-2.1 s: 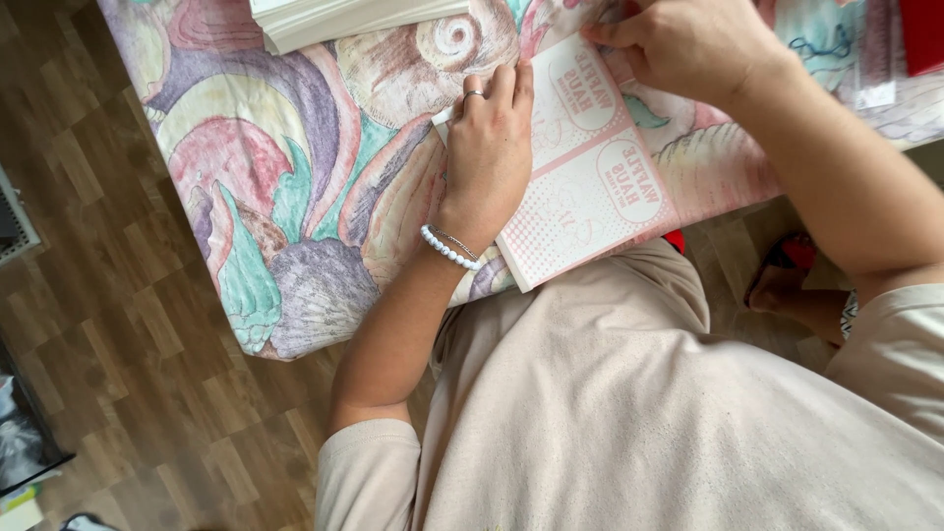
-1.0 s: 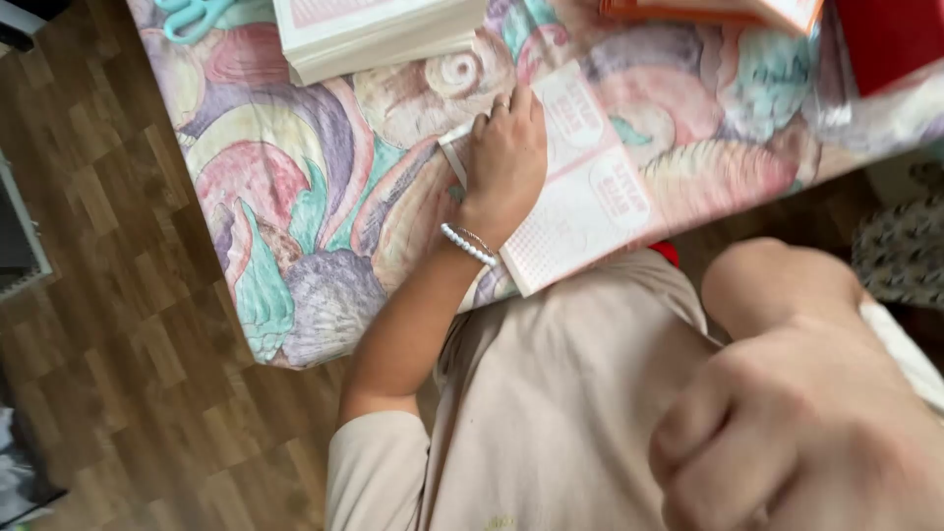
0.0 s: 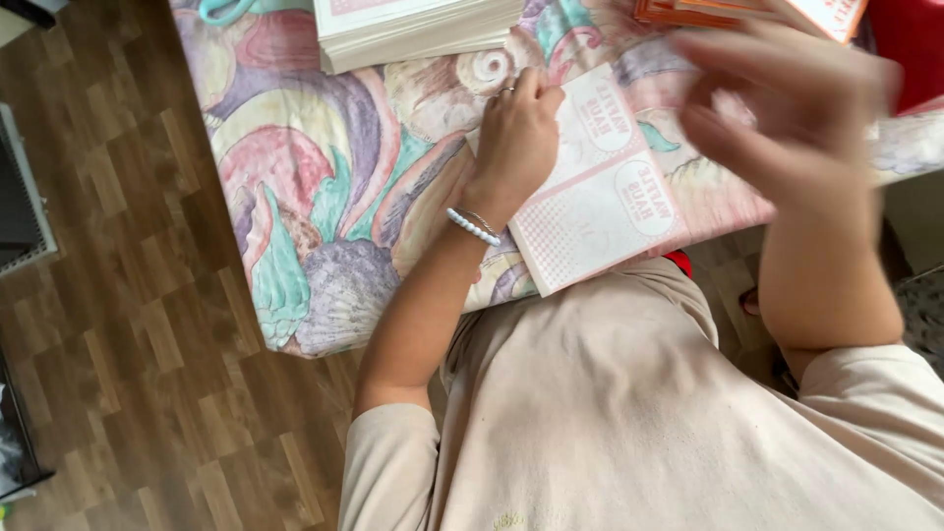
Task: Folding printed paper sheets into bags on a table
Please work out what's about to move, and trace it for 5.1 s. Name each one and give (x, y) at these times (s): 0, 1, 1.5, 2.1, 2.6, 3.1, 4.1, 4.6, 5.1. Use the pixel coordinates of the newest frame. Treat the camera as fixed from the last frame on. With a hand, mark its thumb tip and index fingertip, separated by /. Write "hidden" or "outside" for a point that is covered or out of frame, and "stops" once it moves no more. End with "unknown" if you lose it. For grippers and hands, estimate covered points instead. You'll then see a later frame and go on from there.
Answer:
orange-printed Waffle Haus paper sheet: (578, 180) (565, 169) (586, 174) (557, 265) (566, 226) (572, 241) (563, 262) (561, 246) (557, 261)
left hand: (538, 116)/(554, 98) (498, 207)/(477, 172) (497, 216)/(503, 195) (467, 214)/(488, 226) (503, 253)/(466, 180) (516, 240)/(492, 193) (489, 240)/(497, 214) (504, 231)/(493, 210) (485, 227)/(480, 216)
right hand: (727, 148)/(741, 74) (613, 137)/(614, 93) (645, 140)/(652, 102) (715, 212)/(691, 97) (561, 198)/(588, 74) (573, 210)/(592, 157) (581, 205)/(600, 202) (558, 196)/(580, 183) (589, 204)/(603, 173)

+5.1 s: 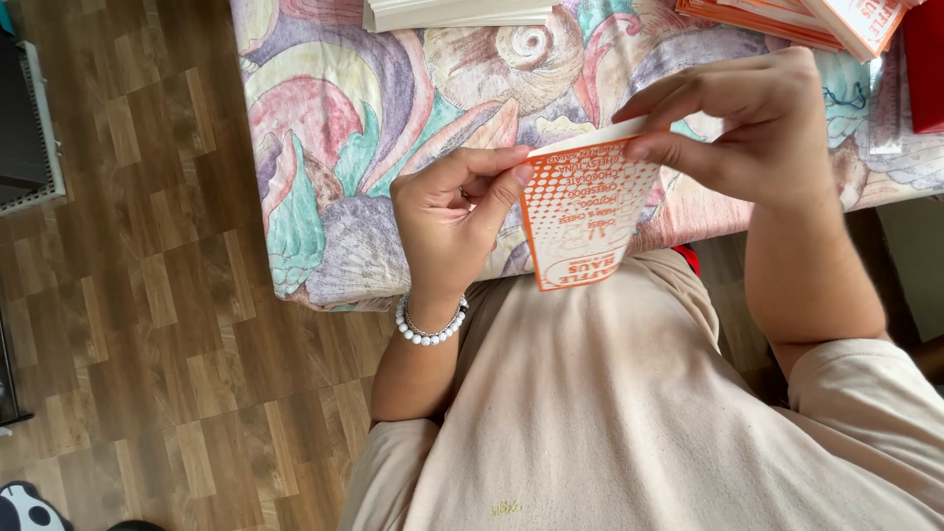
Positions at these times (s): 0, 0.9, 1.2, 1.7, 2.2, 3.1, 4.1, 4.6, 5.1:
orange-printed Waffle Haus paper sheet: (587, 207) (598, 207) (576, 124) (531, 100) (588, 156) (586, 153) (585, 149) (586, 155) (584, 146)
left hand: (522, 164)/(518, 152) (537, 164)/(527, 136) (499, 111)/(493, 100) (458, 122)/(451, 114) (521, 191)/(519, 148) (540, 210)/(539, 155) stops
right hand: (626, 152)/(643, 124) (641, 125)/(654, 55) (526, 169)/(590, 109) (483, 136)/(493, 134) (561, 203)/(561, 203) (579, 192)/(563, 187) (552, 176)/(543, 123) (630, 117)/(626, 90) (634, 167)/(622, 169)

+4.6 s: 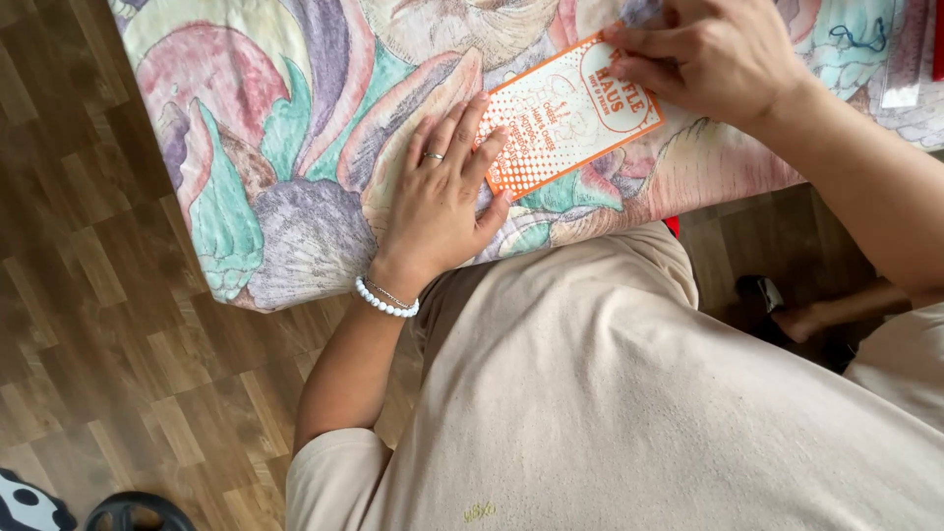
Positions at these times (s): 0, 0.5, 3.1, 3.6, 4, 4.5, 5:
orange-printed Waffle Haus paper sheet: (563, 115) (552, 108) outside stops
left hand: (510, 192)/(505, 128) (510, 187)/(508, 129) (363, 131)/(363, 121) (381, 138)/(377, 128) (373, 140)/(371, 127) (338, 93)/(336, 76) outside
right hand: (615, 66)/(610, 31) (621, 134)/(606, 136) unknown

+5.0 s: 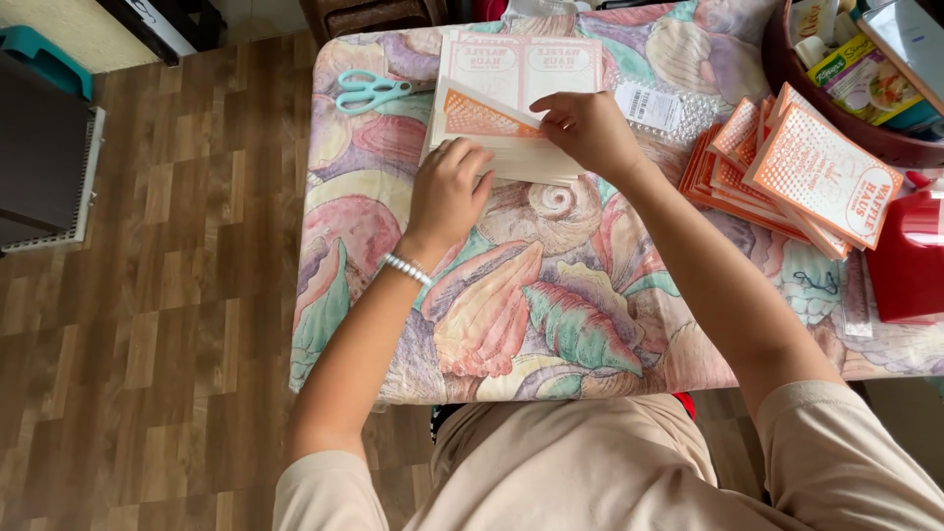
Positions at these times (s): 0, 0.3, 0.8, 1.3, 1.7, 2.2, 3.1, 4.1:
orange-printed Waffle Haus paper sheet: (519, 81) (513, 81) (525, 78) (531, 75) (532, 77) (531, 81) (590, 219) (573, 216)
left hand: (489, 168)/(490, 151) (486, 146)/(493, 153) (507, 136)/(504, 123) (497, 145)/(499, 154) (483, 135)/(511, 123) (501, 136)/(512, 126) (529, 236)/(520, 190) (502, 185)/(492, 158)
right hand: (548, 121)/(532, 107) (565, 119)/(540, 129) (547, 131)/(546, 129) (557, 112)/(547, 117) (551, 117)/(545, 113) (543, 134)/(541, 129) (637, 257)/(733, 160) (621, 175)/(640, 151)

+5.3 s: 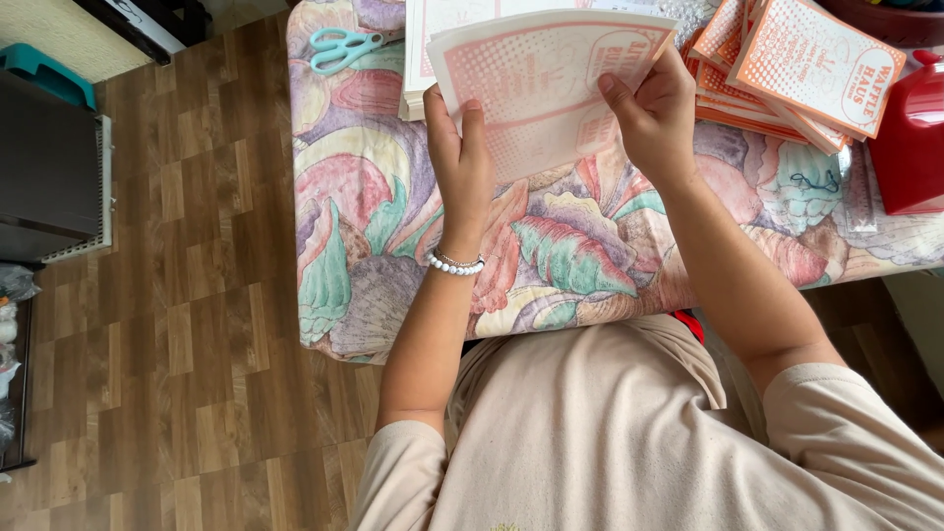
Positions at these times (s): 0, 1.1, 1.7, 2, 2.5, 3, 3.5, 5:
orange-printed Waffle Haus paper sheet: (546, 100) (532, 146) (551, 168) (550, 161) (547, 169) (548, 168) (550, 167) (582, 233)
left hand: (469, 102)/(455, 68) (523, 98)/(513, 60) (465, 168)/(461, 155) (457, 168)/(462, 167) (460, 174)/(466, 170) (460, 172)/(464, 170) (457, 172)/(464, 190) (490, 199)/(497, 189)
right hand: (602, 75)/(612, 55) (574, 113)/(590, 93) (610, 145)/(619, 150) (594, 158)/(609, 145) (590, 171)/(602, 159) (587, 169)/(604, 154) (592, 168)/(606, 155) (525, 177)/(526, 182)

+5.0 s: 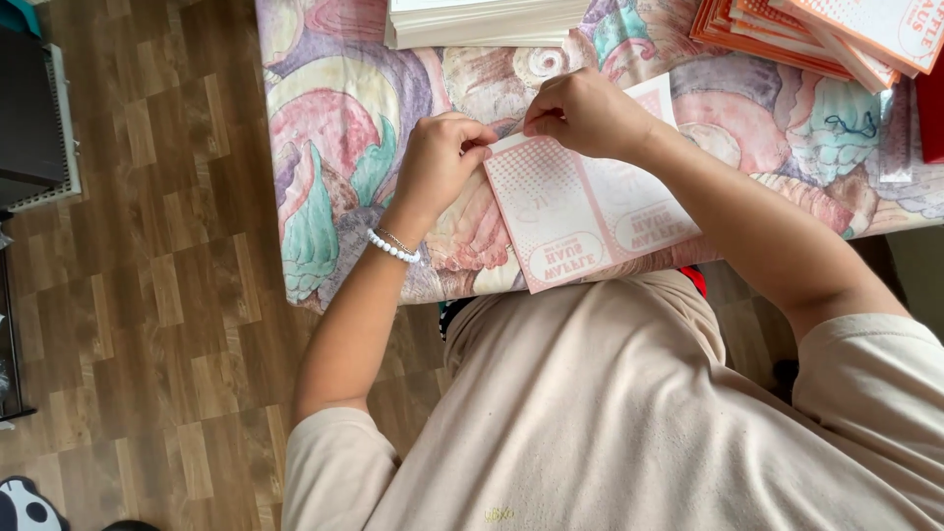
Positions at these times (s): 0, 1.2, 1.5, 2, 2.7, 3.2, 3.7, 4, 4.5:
left hand: (490, 149)/(497, 138) (494, 150)/(494, 163) (491, 151)/(494, 165) (461, 171)/(469, 161) (501, 178)/(522, 137) (506, 180)/(520, 158) (505, 176)/(540, 134) (537, 175)/(532, 164) (543, 179)/(549, 138)
right hand: (529, 124)/(529, 130) (548, 145)/(570, 141) (566, 143)/(526, 143) (565, 140)/(526, 142) (562, 143)/(532, 135) (585, 137)/(552, 134) (580, 140)/(564, 137) (603, 129)/(594, 126) (602, 123)/(612, 135)

